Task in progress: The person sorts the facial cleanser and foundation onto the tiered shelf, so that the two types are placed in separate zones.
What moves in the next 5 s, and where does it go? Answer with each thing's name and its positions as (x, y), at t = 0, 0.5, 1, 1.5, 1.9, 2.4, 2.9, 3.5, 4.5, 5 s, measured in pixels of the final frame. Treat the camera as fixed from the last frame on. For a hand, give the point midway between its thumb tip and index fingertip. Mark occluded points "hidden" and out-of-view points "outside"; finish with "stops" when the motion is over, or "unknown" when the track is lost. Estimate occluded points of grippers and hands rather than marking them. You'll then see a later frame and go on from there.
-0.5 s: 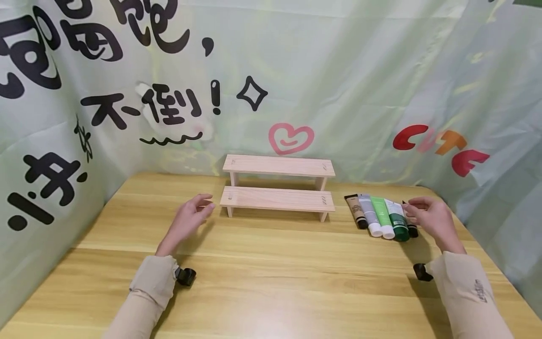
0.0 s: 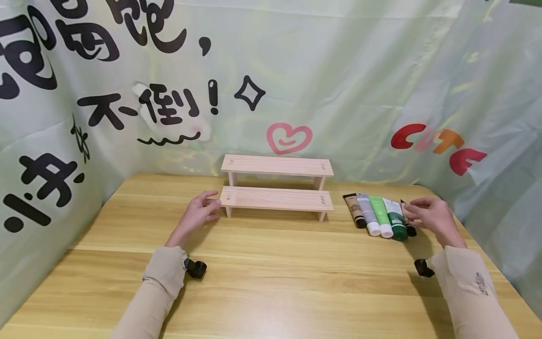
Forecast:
white and dark green cleanser tube: (395, 218) (395, 218) (395, 218) (394, 219) (393, 215) (393, 202) (382, 188) (363, 176) (328, 162) (311, 155)

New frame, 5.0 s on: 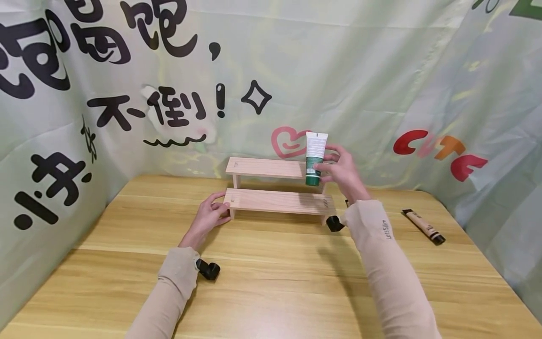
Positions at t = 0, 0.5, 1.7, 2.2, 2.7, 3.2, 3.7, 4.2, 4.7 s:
white and dark green cleanser tube: (315, 158) (294, 146) (252, 145) stops
right hand: (324, 155) (302, 143) (260, 144) (277, 146) (305, 149) (331, 153) (351, 160) (370, 173) (383, 187)

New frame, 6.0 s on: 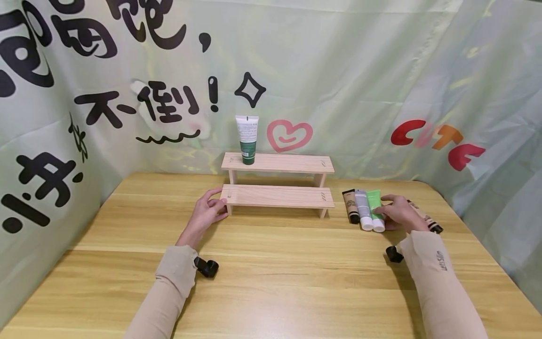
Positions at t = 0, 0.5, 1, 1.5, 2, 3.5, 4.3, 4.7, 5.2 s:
light green cleanser tube: (376, 210) (378, 204) (370, 191) (354, 177) (337, 162) (291, 138) (285, 139) stops
right hand: (386, 206) (390, 198) (380, 186) (363, 170) (346, 158) (298, 139) (292, 141) (313, 145) (347, 154)

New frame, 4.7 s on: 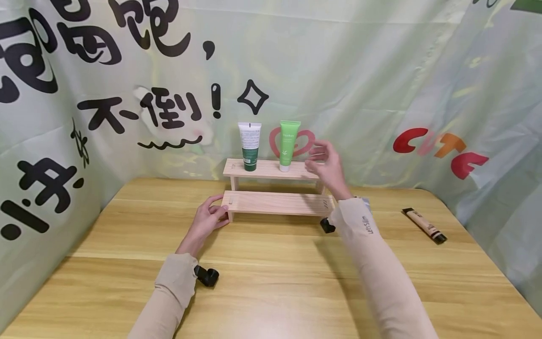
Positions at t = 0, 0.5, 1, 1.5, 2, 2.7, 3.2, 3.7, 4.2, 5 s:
lavender-grey cleanser tube: (367, 217) (367, 217) (367, 217) (367, 217) (367, 217) (366, 217) (367, 203) (359, 186) (350, 168) (331, 150)
right hand: (315, 152) (349, 162) (369, 178) (378, 193) (376, 205) (373, 210) (375, 197) (368, 179) (359, 162) (340, 148)

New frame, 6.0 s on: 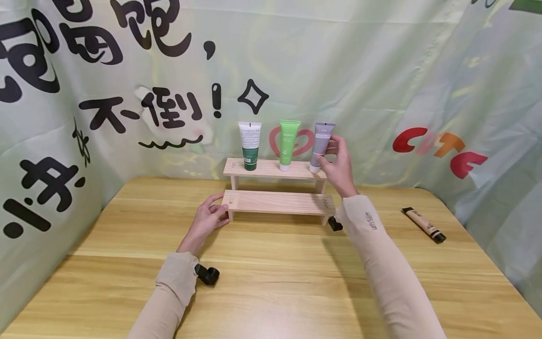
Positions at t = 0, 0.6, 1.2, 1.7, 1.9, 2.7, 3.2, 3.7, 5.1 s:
beige foundation tube with black cap: (353, 213) (353, 213) (353, 213) (353, 213) (353, 213) (350, 212) (350, 208) (350, 200) (320, 182)
right hand: (329, 146) (352, 159) (363, 181) (365, 193) (365, 196) (358, 207) (356, 202) (357, 194) (329, 178)

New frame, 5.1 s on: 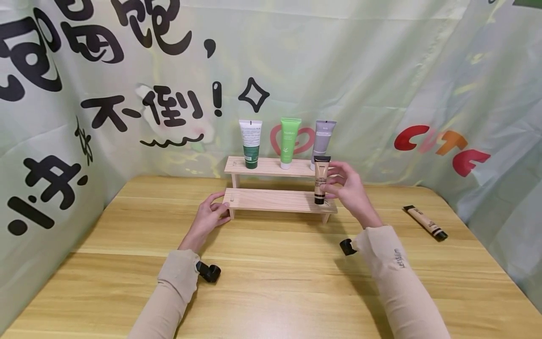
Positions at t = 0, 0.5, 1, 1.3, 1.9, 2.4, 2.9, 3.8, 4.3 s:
beige foundation tube with black cap: (321, 180) (302, 178) (281, 180) (270, 182) (255, 184) stops
right hand: (329, 176) (309, 176) (288, 179) (276, 181) (261, 182) (266, 185) (314, 185) (400, 192) unknown

